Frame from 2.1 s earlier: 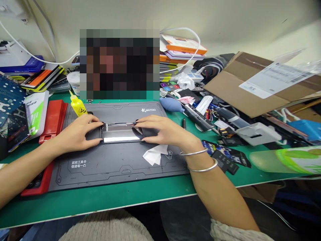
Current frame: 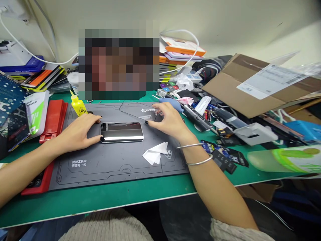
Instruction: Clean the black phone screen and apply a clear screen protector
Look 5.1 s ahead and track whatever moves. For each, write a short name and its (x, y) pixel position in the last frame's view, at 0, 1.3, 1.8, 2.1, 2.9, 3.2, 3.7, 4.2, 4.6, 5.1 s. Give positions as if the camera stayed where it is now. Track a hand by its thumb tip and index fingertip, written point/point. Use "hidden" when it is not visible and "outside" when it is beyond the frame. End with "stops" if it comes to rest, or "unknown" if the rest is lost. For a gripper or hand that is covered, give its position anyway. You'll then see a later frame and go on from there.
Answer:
clear screen protector: (139, 112) (121, 124) (121, 130) (123, 133) (121, 140) (121, 140) (131, 116) (141, 112) (127, 119) (121, 131)
left hand: (103, 137)/(103, 121) (103, 137)/(100, 107) (104, 139)/(105, 117) (105, 142)/(105, 121) (103, 143)/(108, 140) (103, 142)/(105, 140) (102, 137)/(102, 111) (102, 139)/(104, 116) (102, 139)/(101, 114) (104, 141)/(105, 123)
right hand: (149, 121)/(149, 108) (140, 135)/(136, 114) (139, 141)/(131, 120) (139, 143)/(134, 125) (150, 145)/(140, 148) (154, 150)/(138, 148) (156, 114)/(155, 112) (156, 117)/(163, 112) (144, 127)/(141, 118) (137, 139)/(130, 128)

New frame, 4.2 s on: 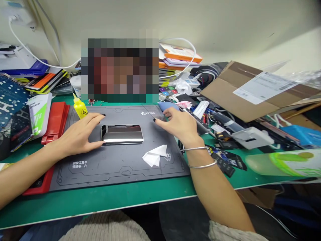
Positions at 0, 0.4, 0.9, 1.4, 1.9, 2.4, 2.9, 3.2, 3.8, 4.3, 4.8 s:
clear screen protector: (141, 115) (127, 122) (121, 134) stops
left hand: (103, 141)/(105, 119) (103, 141)/(103, 117) (105, 143)/(106, 125) (104, 144)/(105, 128) stops
right hand: (156, 120)/(163, 115) (144, 130)/(141, 120) (137, 141)/(131, 130) (137, 141)/(129, 132) stops

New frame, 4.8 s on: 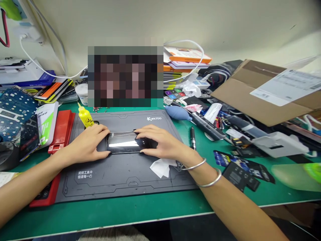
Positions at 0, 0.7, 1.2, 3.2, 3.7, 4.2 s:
right hand: (142, 149)/(136, 142) (142, 150)/(136, 140) (143, 149)/(137, 140) (142, 150)/(137, 140) (144, 144)/(138, 130) (142, 148)/(138, 137)

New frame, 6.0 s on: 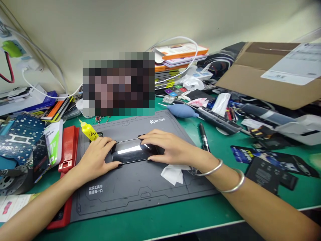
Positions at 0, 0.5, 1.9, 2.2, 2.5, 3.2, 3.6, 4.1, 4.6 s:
right hand: (149, 157)/(141, 147) (149, 156)/(142, 147) (149, 157)/(141, 145) (149, 156)/(140, 145) (149, 158)/(141, 146) (150, 157)/(141, 146) (150, 158)/(141, 146) (150, 160)/(137, 143) (160, 155)/(147, 132)

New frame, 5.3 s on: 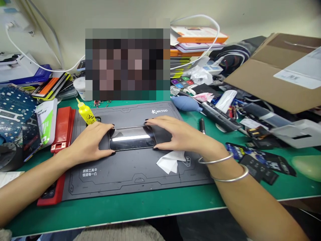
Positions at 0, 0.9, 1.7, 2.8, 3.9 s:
right hand: (155, 144)/(144, 124) (153, 148)/(151, 143) (151, 149)/(149, 143) (138, 154)/(137, 143) (134, 159)/(132, 147)

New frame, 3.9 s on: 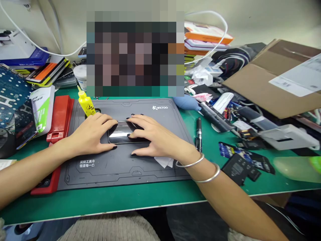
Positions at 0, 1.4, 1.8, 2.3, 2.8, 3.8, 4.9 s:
left hand: (115, 144)/(117, 125) (114, 144)/(117, 126) (113, 143)/(115, 125) (112, 143)/(113, 120) (112, 144)/(113, 119) (114, 144)/(115, 120) (115, 144)/(117, 119)
right hand: (133, 152)/(131, 140) (134, 153)/(127, 141) (135, 151)/(134, 144) (142, 147)/(145, 143) (152, 146)/(153, 143) (135, 149)/(134, 146) (127, 151)/(120, 142)

